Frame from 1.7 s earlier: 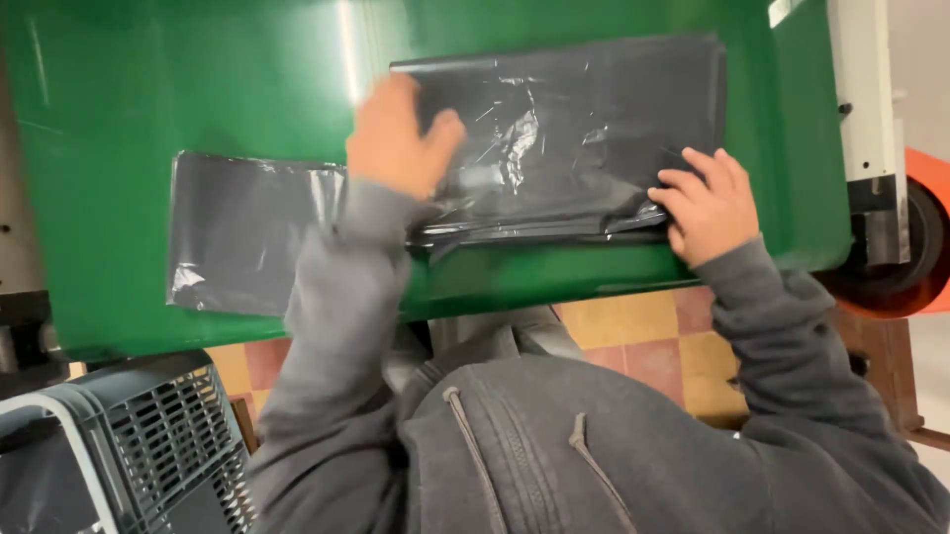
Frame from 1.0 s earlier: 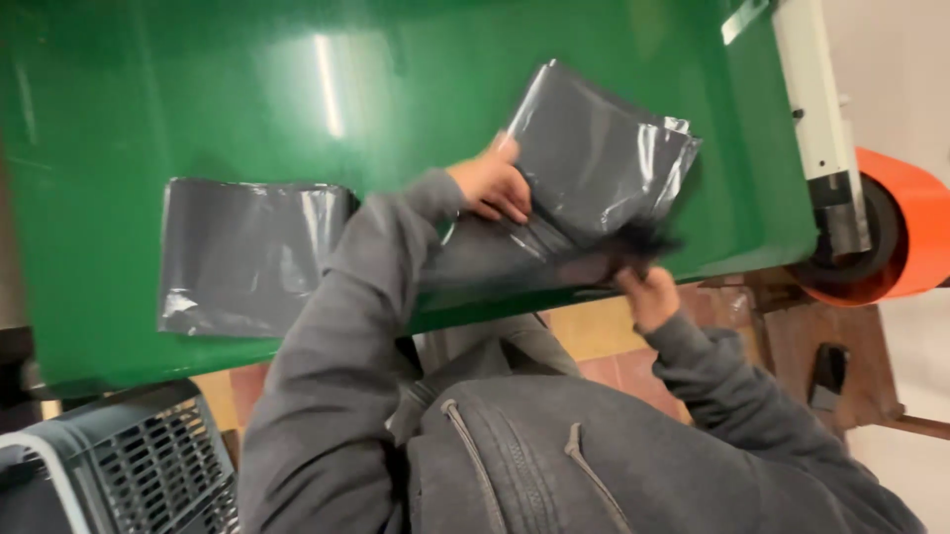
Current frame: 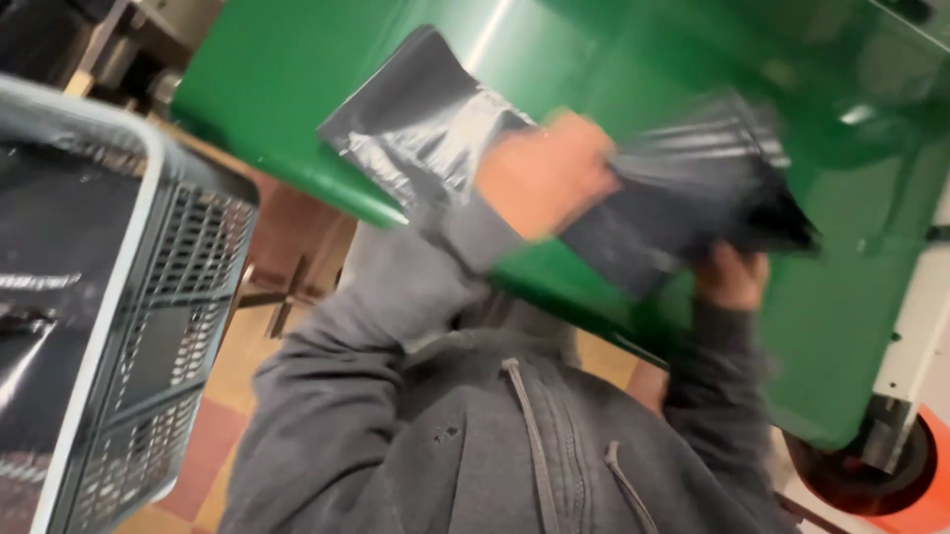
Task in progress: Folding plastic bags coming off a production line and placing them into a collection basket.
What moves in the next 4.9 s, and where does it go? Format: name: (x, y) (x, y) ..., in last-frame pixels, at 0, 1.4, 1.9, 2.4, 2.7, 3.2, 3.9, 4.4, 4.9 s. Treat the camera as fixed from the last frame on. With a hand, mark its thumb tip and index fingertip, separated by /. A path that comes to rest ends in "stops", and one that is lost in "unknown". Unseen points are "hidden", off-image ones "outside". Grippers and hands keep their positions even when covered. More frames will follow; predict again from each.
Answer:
black plastic bag bundle: (416, 126) outside hidden hidden hidden hidden hidden hidden hidden
black plastic bag bundle: (690, 193) outside outside stops
black plastic bag bundle: hidden hidden hidden hidden hidden outside outside (356, 135) (388, 53)
black plastic bag bundle: hidden hidden hidden hidden hidden (681, 29) (681, 29) (654, 297) (685, 271)
left hand: (608, 170)/(594, 141) outside outside (19, 218)/outside (4, 221)/outside (3, 200)/outside (256, 252)/(298, 254) (217, 310)/(224, 298) outside
right hand: (711, 262)/(717, 252) outside (188, 223)/(165, 189) (573, 224)/(573, 204) (464, 196)/(455, 181) (452, 369)/(441, 369) (570, 375)/(563, 363) (644, 457)/(634, 445) (642, 156)/(626, 150)

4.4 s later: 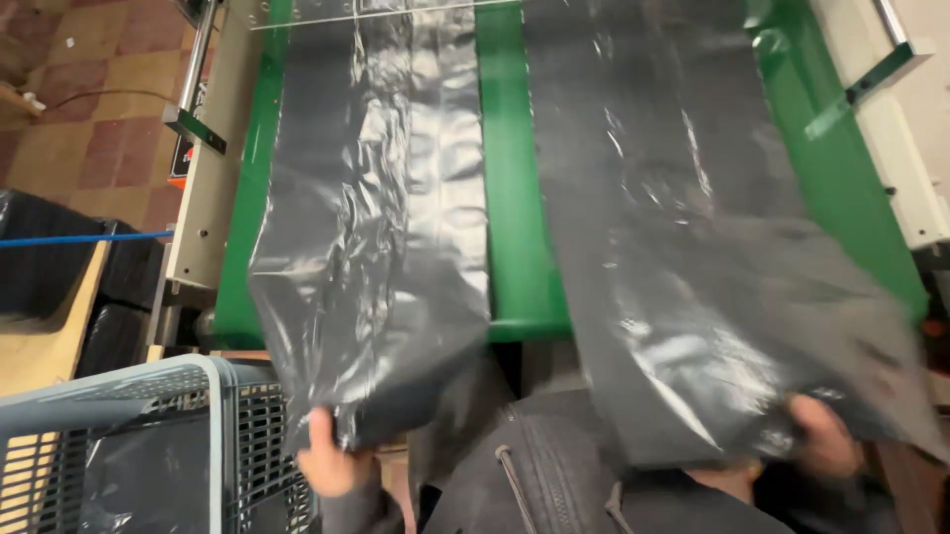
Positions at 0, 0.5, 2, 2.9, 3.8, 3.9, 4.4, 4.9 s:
black plastic bag bundle: (378, 223) (376, 161) (443, 213) (439, 250) (445, 252) (456, 250) (424, 244) (424, 244)
black plastic bag bundle: (698, 237) (710, 198) (710, 198) (710, 198) (710, 198) (710, 198) (693, 151) (690, 199)
left hand: (327, 422)/(329, 410) (327, 66)/(322, 56) (396, 151)/(404, 139) (314, 246)/(297, 240) (344, 254)/(373, 256) (380, 274)/(371, 275) (578, 219)/(553, 201) (586, 236)/(567, 226)
right hand: (788, 395)/(771, 389) (606, 115)/(592, 118) (474, 87)/(477, 68) (543, 278)/(534, 277) (517, 301)/(510, 296) (521, 284)/(520, 280) (856, 224)/(899, 226) (875, 202)/(857, 205)

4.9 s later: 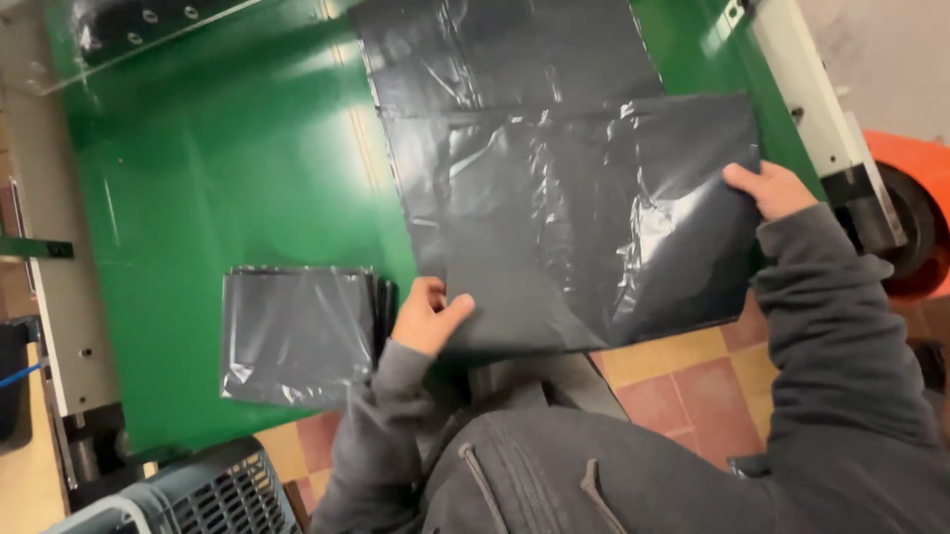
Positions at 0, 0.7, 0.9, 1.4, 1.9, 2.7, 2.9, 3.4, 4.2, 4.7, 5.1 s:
black plastic bag bundle: (301, 335) (301, 335) (301, 335) (301, 335) (301, 335) (301, 335) (301, 335) (301, 335) (405, 390) outside outside
black plastic bag bundle: (572, 208) (534, 119) (526, 113) (563, 163) (571, 206) (695, 200) (692, 204) (599, 258) (386, 372) outside outside
left hand: (462, 304)/(445, 294) (422, 159)/(394, 151) (448, 154)/(420, 115) (381, 138)/(447, 135) (486, 228)/(458, 210) (581, 181)/(592, 212) (604, 199)/(582, 207) (478, 373)/(467, 350) (316, 394)/(301, 388) outside outside
right hand: (737, 172)/(726, 173) outside outside (632, 100)/(627, 92) (677, 262)/(656, 238) (772, 269)/(772, 271) (770, 256)/(763, 253) (628, 271)/(632, 273) (403, 393)/(387, 342) outside outside

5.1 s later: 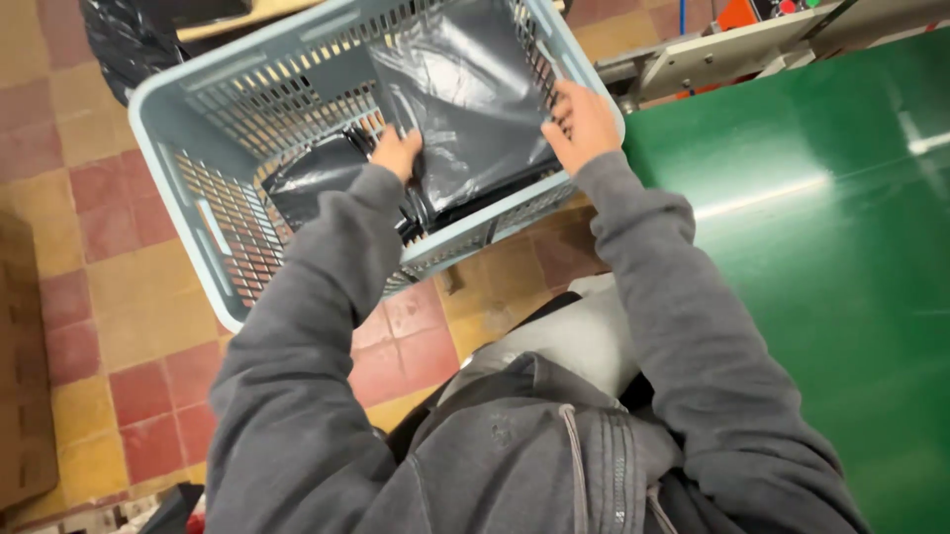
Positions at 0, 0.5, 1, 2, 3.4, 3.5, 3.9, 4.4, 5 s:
black plastic bag bundle: (468, 104) (516, 147) stops
black plastic bag bundle: hidden hidden hidden outside (923, 298) (908, 287) (850, 359) (805, 351) (771, 381)
left hand: (416, 135)/(403, 129) (510, 160)/(495, 106) (553, 141)/(532, 118) (689, 349)/(691, 364) outside (833, 241)/(835, 200) (774, 307)/(766, 288) (936, 437)/outside (936, 214)/(901, 278)
right hand: (554, 128)/(561, 88) (647, 349)/(643, 336) outside/(701, 532) outside (884, 442)/(913, 451) (877, 451)/(913, 460) outside outside outside

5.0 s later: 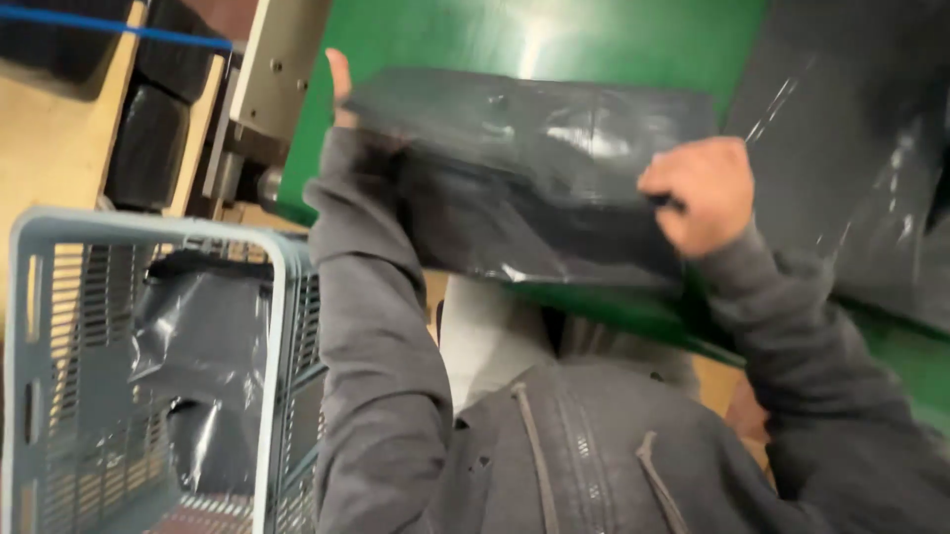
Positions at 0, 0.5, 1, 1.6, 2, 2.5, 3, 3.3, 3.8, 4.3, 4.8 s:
black plastic bag bundle: (534, 175) (523, 206) (515, 224) (468, 197) (463, 158) stops
black plastic bag bundle: (846, 156) (846, 156) (846, 156) (846, 156) (860, 140) (877, 174) outside (923, 66) (868, 44) (901, 151) (929, 170)
left hand: (325, 60)/(418, 73) (439, 321)/(413, 269) (467, 326)/(463, 312) (480, 216)/(456, 186) (701, 184)/(662, 160) (708, 245)/(670, 246) (717, 199)/(697, 193) (777, 30)/(737, 26) (808, 24)/outside outside (793, 172)/(787, 97)
right hand: (658, 191)/(643, 177) (573, 333)/(580, 288) (500, 363)/(486, 336) outside outside outside outside outside outside outside outside

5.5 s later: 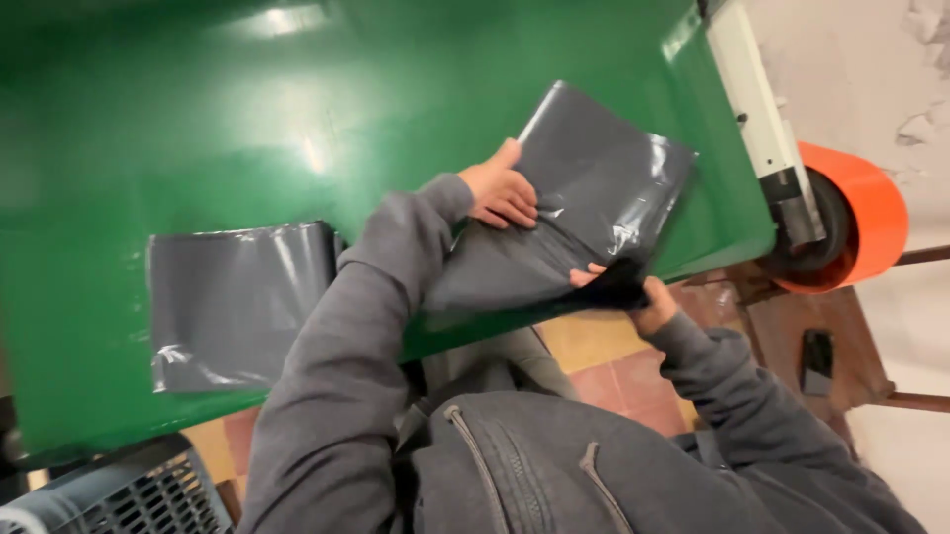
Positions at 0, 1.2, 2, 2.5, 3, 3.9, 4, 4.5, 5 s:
black plastic bag bundle: (237, 307) (237, 307) (285, 358) outside hidden hidden hidden hidden hidden
black plastic bag bundle: (579, 208) (274, 308) (201, 443) outside outside stops
black plastic bag bundle: hidden hidden hidden hidden hidden (147, 261) (147, 261) (147, 261) (204, 480)
black plastic bag bundle: hidden hidden hidden hidden hidden (440, 199) (440, 199) (440, 199) (552, 300)
left hand: (511, 148)/(533, 200) (188, 329)/(142, 342) (120, 500)/(61, 514) outside outside (287, 528)/(303, 532) (295, 497)/(314, 501) (251, 493)/(286, 471) outside
right hand: (606, 287)/(595, 281) (349, 309)/(334, 281) (215, 423)/(160, 404) outside outside (590, 403)/(579, 397) (586, 393)/(574, 383) (589, 372)/(558, 372) (527, 330)/(508, 326)

